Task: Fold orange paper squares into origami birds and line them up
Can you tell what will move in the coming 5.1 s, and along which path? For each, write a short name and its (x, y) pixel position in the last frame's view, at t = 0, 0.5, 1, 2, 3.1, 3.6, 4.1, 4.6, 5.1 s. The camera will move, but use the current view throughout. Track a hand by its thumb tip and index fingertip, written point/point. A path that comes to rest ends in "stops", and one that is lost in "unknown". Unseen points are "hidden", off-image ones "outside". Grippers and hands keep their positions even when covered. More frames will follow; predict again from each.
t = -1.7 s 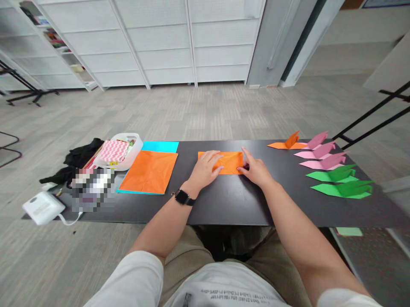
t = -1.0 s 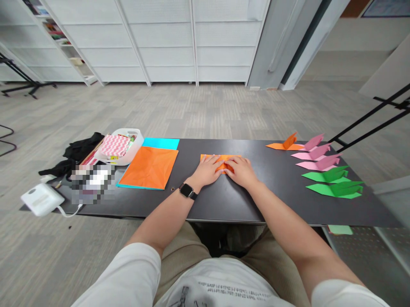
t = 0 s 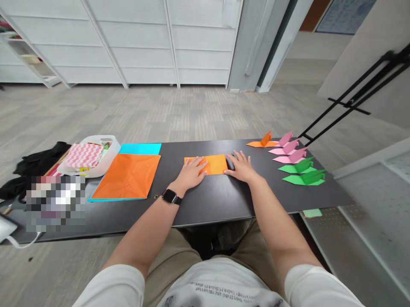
left hand: (205, 171)/(208, 163) (206, 171)/(209, 163) (191, 173)/(194, 159) (208, 171)/(208, 172) (212, 174)/(216, 167) (205, 174)/(205, 170) (204, 174)/(207, 168) (202, 175)/(203, 171) (199, 171)/(202, 167)
right hand: (225, 172)/(226, 156) (214, 170)/(212, 165) (215, 171)/(212, 166) (227, 159)/(221, 157) (217, 164)/(219, 147) (225, 167)/(221, 149) (216, 169)/(214, 153) (214, 170)/(209, 169) (212, 172)/(205, 171)

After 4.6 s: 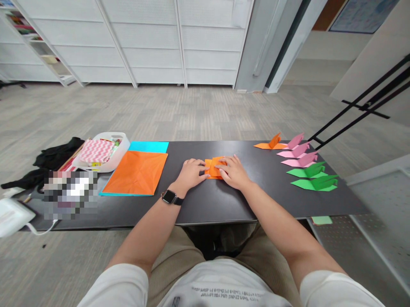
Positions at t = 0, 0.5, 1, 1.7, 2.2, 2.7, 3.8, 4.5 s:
left hand: (208, 175)/(210, 171) (206, 170)/(208, 167) (204, 170)/(208, 167) (207, 174)/(209, 168) (217, 175)/(219, 169) (219, 180)/(219, 171) (218, 178)/(219, 171) (221, 184)/(223, 169)
right hand: (221, 170)/(215, 169) (219, 172)/(211, 171) (216, 174)/(209, 172) (224, 166)/(221, 164) (219, 170)/(217, 168) (220, 168)/(222, 158) (222, 179)/(220, 165) (221, 170)/(226, 154)

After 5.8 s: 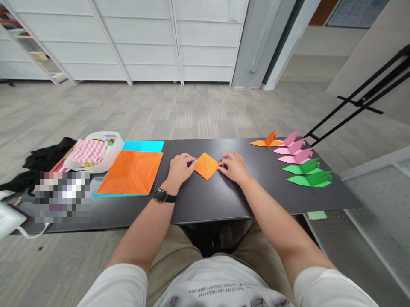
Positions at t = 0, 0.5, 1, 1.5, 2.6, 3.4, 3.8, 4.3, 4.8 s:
folded orange paper sheet: (206, 166) (206, 165) (204, 162) (190, 147) (209, 165) stops
left hand: (196, 162)/(197, 161) (195, 162)/(196, 161) (193, 159)/(193, 151) (197, 158)/(199, 154) (211, 178)/(209, 178) (210, 178)/(212, 172) stops
right hand: (218, 168)/(219, 167) (218, 168)/(220, 167) (219, 165)/(219, 165) (225, 161)/(224, 145) (224, 171)/(222, 172) (222, 167)/(220, 154) (221, 166)/(221, 148) (218, 167)/(221, 151) (215, 171)/(221, 152)

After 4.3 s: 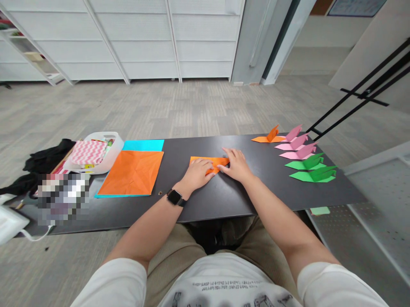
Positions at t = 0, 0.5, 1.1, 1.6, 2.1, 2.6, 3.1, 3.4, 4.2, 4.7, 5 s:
left hand: (215, 173)/(214, 171) (214, 175)/(214, 171) (214, 175)/(214, 171) (214, 175)/(214, 171) (215, 176)/(214, 167) (211, 168)/(211, 169) (202, 155)/(201, 151) (207, 166)/(208, 168) (211, 169)/(211, 167) (215, 176)/(213, 176) (214, 175)/(213, 174)
right hand: (220, 166)/(222, 149) (216, 169)/(222, 150) (238, 155)/(243, 147) (222, 165)/(227, 151) (229, 166)/(223, 160) (227, 159)/(224, 156) (228, 154)/(224, 147) (227, 163)/(223, 149) (228, 164)/(221, 160) (227, 165)/(227, 167) (227, 164)/(225, 163)

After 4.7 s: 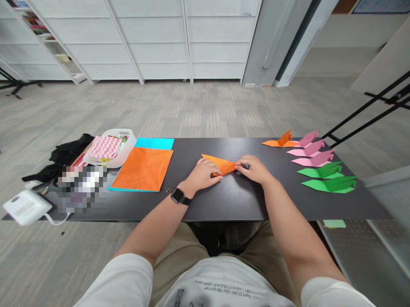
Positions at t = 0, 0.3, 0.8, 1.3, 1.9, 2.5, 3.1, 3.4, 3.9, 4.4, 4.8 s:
right hand: (235, 167)/(235, 169) (236, 166)/(233, 165) (233, 164)/(230, 157) (232, 163)/(229, 157) (226, 168)/(226, 156) (229, 167)/(236, 151) (246, 157)/(252, 150) (238, 158)/(238, 158) (226, 173)/(227, 173) (232, 164)/(229, 161) (231, 165)/(229, 165)

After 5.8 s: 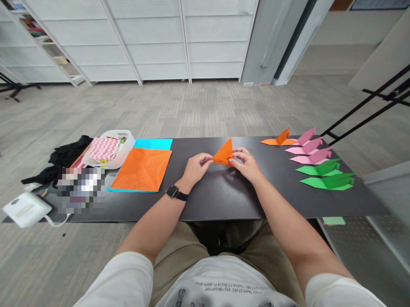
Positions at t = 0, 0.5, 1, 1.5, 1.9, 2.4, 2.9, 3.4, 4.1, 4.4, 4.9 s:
folded orange paper sheet: (224, 153) (227, 154) (225, 157) (223, 153) (215, 148) (214, 179) (217, 176) (221, 178) stops
left hand: (212, 162)/(213, 160) (213, 159)/(212, 157) (212, 156)/(212, 156) (209, 154)/(208, 155) (200, 148)/(198, 150) (214, 162)/(214, 158) (216, 171)/(218, 165) (218, 167)/(222, 167) (207, 177)/(213, 177) (211, 174)/(215, 170) (223, 177)/(223, 165)
right hand: (229, 160)/(229, 158) (230, 159)/(229, 160) (230, 161)/(227, 160) (228, 163)/(226, 163) (234, 164)/(231, 151) (234, 155)/(229, 158) (224, 165)/(222, 164) (223, 166)/(220, 163) (223, 166)/(220, 163) (223, 167)/(220, 163) (223, 167)/(223, 167)

